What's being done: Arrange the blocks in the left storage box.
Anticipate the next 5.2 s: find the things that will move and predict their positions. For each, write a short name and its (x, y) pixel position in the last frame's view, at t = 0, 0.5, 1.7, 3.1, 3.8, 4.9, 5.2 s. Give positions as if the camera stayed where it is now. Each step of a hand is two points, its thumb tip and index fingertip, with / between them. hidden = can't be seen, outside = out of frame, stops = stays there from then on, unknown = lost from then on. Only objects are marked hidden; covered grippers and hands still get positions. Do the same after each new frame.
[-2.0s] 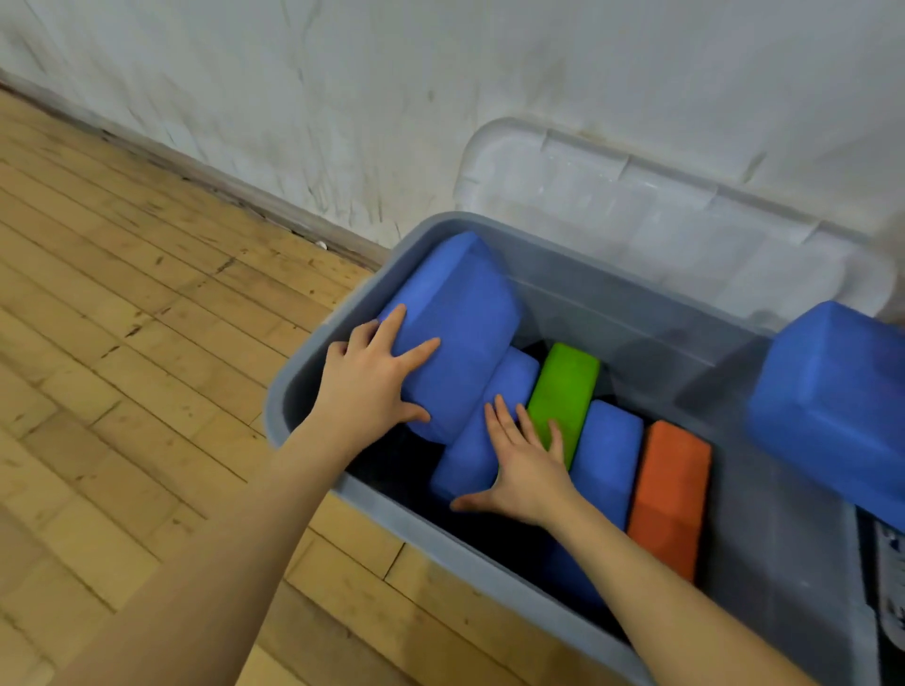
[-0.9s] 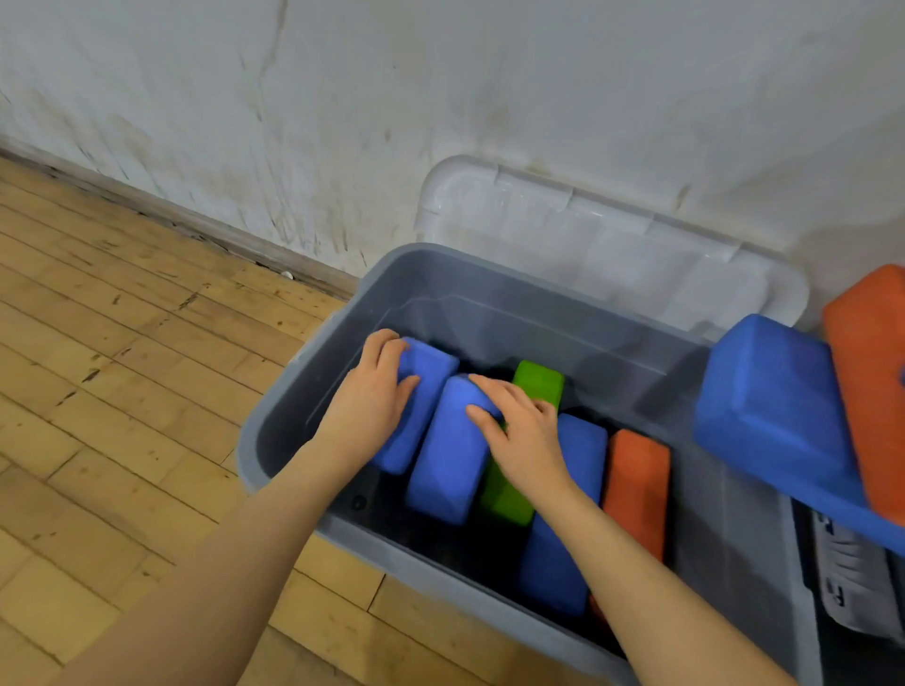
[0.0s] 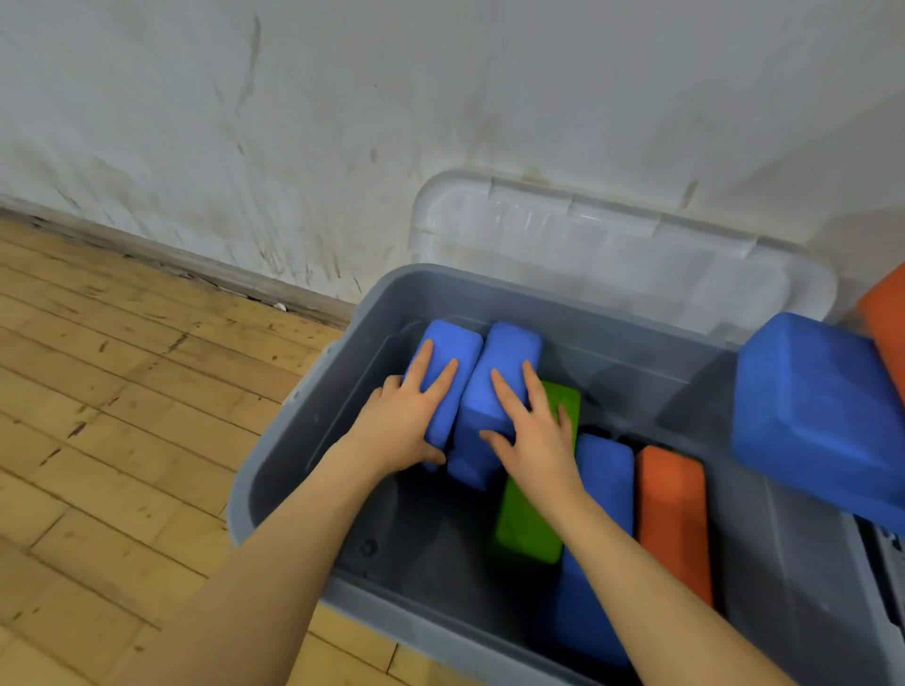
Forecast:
blue foam block: (444, 375) (438, 367) (420, 370) stops
green foam block: (537, 474) (537, 474) (567, 471) (577, 462) (562, 418) (542, 404) (546, 401)
blue foam block: (595, 530) (595, 530) (600, 527) (643, 476) (620, 437) (596, 420) (607, 434)
left hand: (448, 454)/(456, 356) (447, 417)/(449, 345) (537, 558)/(556, 482) (602, 390)/(582, 360) (534, 474)/(559, 396) (535, 459)/(555, 373) (536, 488)/(555, 394)
right hand: (482, 428)/(496, 366) (481, 432)/(485, 373) (579, 639)/(569, 501) (649, 422)/(662, 369) (589, 457)/(606, 400) (568, 456)/(584, 385) (582, 497)/(639, 411)

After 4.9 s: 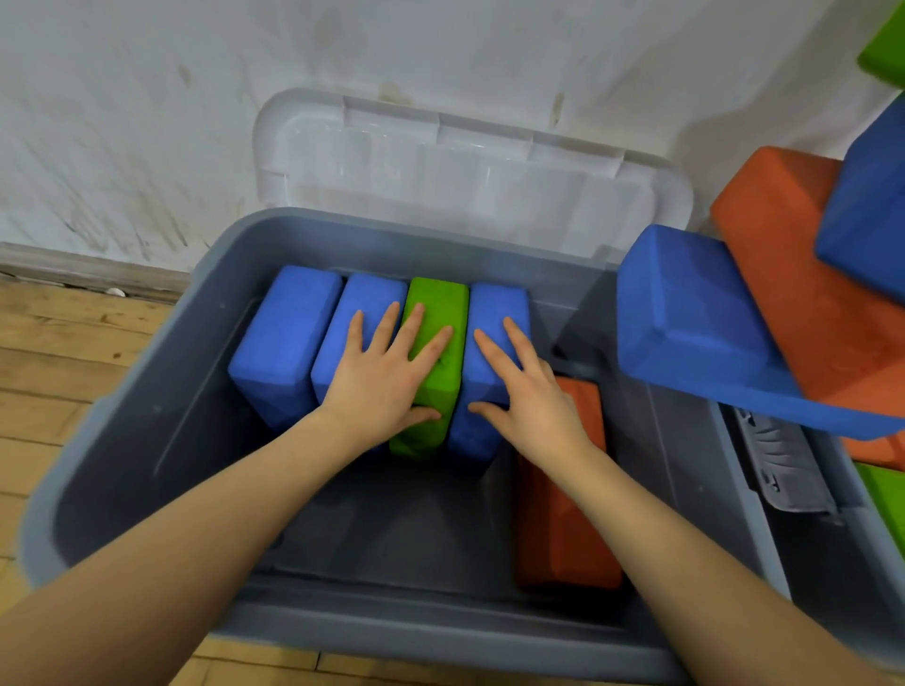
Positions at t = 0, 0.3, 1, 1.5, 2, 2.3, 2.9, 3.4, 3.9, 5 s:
blue foam block: (489, 361) (499, 371) (506, 374) stops
orange foam block: (566, 488) (566, 488) (566, 467) (596, 516) (601, 501) (595, 457) (567, 392) (554, 385) (566, 393) (566, 393)
left hand: (439, 413)/(447, 319) (443, 443)/(449, 341) (493, 410)/(500, 366) (549, 484)/(535, 423) (571, 444)/(576, 393) (563, 399)/(572, 352) (508, 440)/(510, 360) (500, 417)/(513, 324) (466, 462)/(481, 365) (663, 110)/(643, 53)
right hand: (471, 403)/(477, 327) (488, 441)/(532, 344) (545, 574)/(543, 438) (576, 469)/(569, 423) (603, 443)/(611, 426) (546, 524)/(592, 390) (538, 465)/(550, 374) (548, 450)/(547, 371) (548, 446)/(546, 369) (818, 129)/(815, 35)

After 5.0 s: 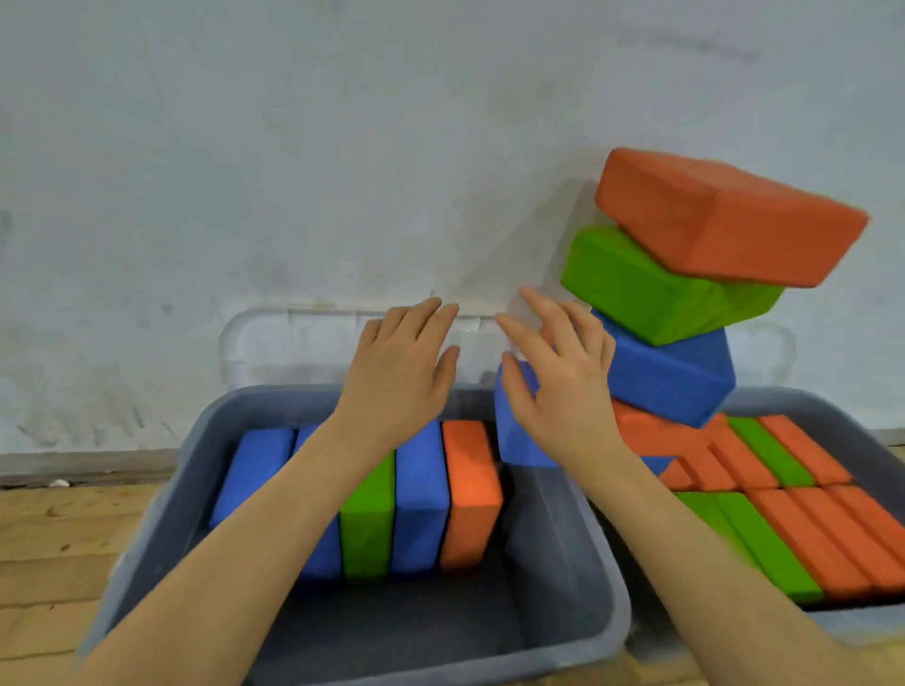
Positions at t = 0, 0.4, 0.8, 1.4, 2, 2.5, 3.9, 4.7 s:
orange foam block: (724, 216) (724, 216) (727, 215) (643, 137) (527, 251) (386, 185) (288, 353) (194, 455)
green foam block: (662, 290) (662, 290) (662, 290) (662, 290) (673, 279) (583, 208) (388, 365) (321, 477)
left hand: (453, 351)/(446, 318) (618, 260)/(617, 198) (703, 241)/(707, 173) (625, 215)/(635, 142) (529, 278)/(509, 227) (361, 232)/(319, 174) (313, 348)/(297, 315) (217, 421)/(198, 379)
right hand: (510, 354)/(501, 318) (681, 245)/(726, 165) (699, 272)/(746, 197) (617, 235)/(673, 141) (620, 345)/(642, 269) (530, 249)/(545, 193) (359, 371)/(385, 333) (271, 423)/(328, 375)

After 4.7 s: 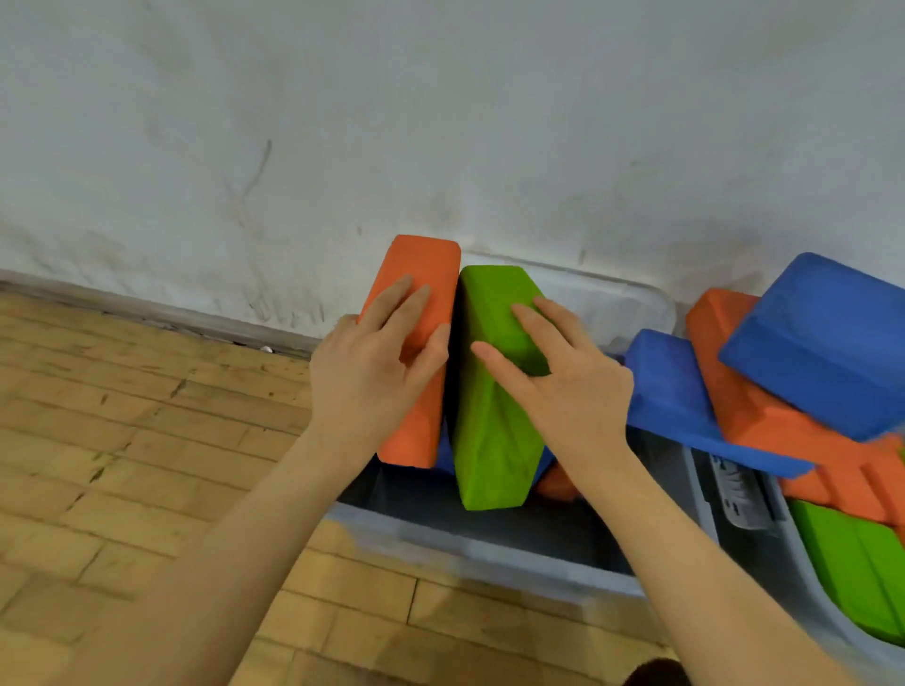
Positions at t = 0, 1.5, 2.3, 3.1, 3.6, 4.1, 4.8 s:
orange foam block: (413, 347) (387, 437) (388, 434) (383, 436) (388, 447) stops
green foam block: (499, 385) (446, 452) (438, 461) (441, 464) (444, 456) stops
left hand: (438, 326)/(422, 293) (403, 452)/(396, 402) (418, 411)/(403, 368) (407, 422)/(396, 385) (406, 421)/(394, 391) (411, 423)/(402, 397) (415, 430)/(412, 405)
right hand: (478, 336)/(514, 309) (417, 458)/(452, 406) (441, 410)/(445, 389) (422, 388)/(415, 370) (422, 390)/(416, 371) (423, 393)/(420, 371) (433, 406)/(436, 382)

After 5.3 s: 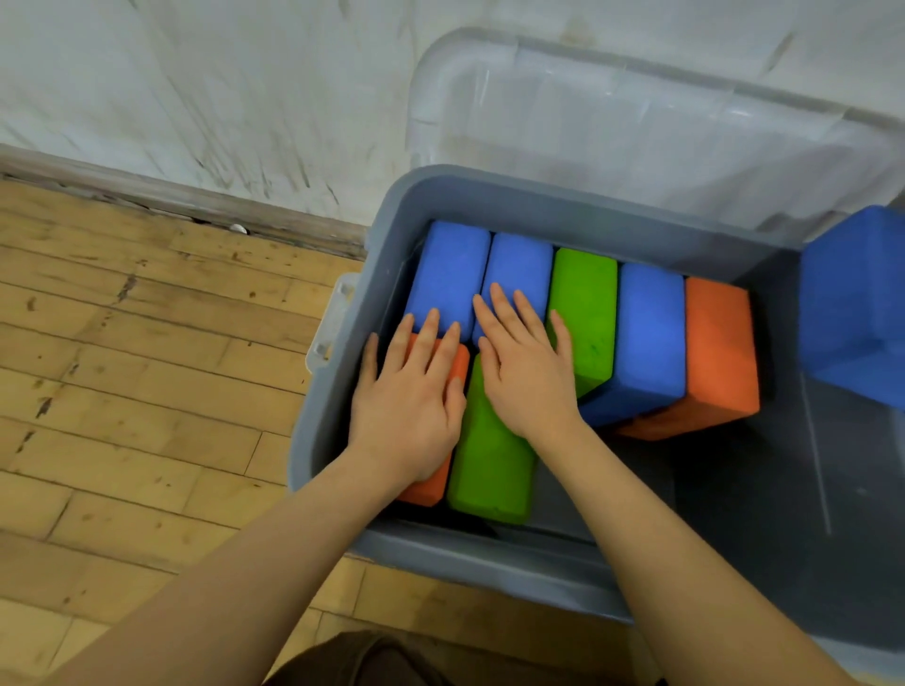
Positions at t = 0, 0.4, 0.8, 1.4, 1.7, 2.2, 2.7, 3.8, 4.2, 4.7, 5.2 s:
blue foam block: outside outside outside outside outside outside (720, 245) (626, 218) (523, 297) (542, 313) (647, 324)
left hand: (453, 373)/(447, 330) (459, 356)/(454, 304) outside outside outside unknown
right hand: (485, 336)/(481, 298) (528, 333)/(528, 282) outside outside outside unknown

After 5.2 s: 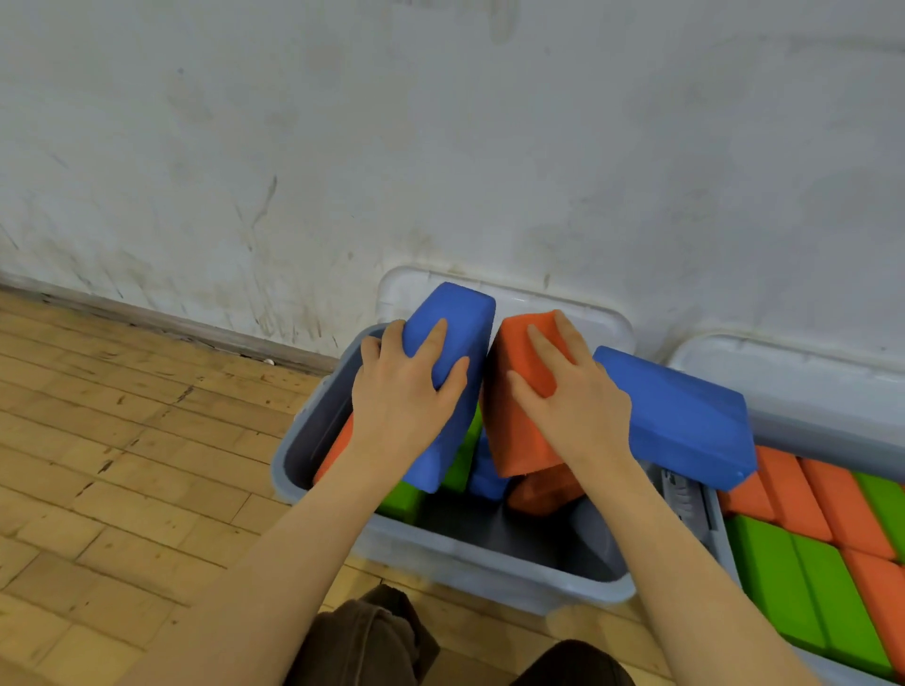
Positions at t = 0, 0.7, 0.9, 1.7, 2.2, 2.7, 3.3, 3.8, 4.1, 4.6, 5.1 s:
blue foam block: (441, 379) (471, 428) (459, 432) (447, 437) (445, 458) (447, 476) stops
orange foam block: (530, 393) (548, 463) (534, 469) (533, 471) (518, 487) (502, 495) (492, 498) stops
blue foam block: (676, 417) (676, 417) (676, 417) (676, 417) (676, 417) (676, 417) (676, 417) (676, 417) (653, 394) (634, 362) (518, 330)
left hand: (459, 364)/(437, 339) (487, 421)/(470, 393) (482, 413)/(463, 367) (465, 408)/(438, 383) (465, 476)/(455, 425) (470, 448)/(462, 430) (465, 456)/(463, 427) (506, 447)/(499, 425) (601, 423)/(588, 374) (587, 392)/(590, 353) (494, 383)/(501, 349)
right hand: (515, 370)/(530, 320) (537, 414)/(553, 381) (538, 417)/(557, 383) (533, 421)/(551, 393) (506, 460)/(530, 429) (502, 465)/(510, 438) (486, 451)/(496, 422) (556, 439)/(564, 410) (630, 434)/(657, 398) (610, 407)/(632, 377) (569, 417)/(605, 392)

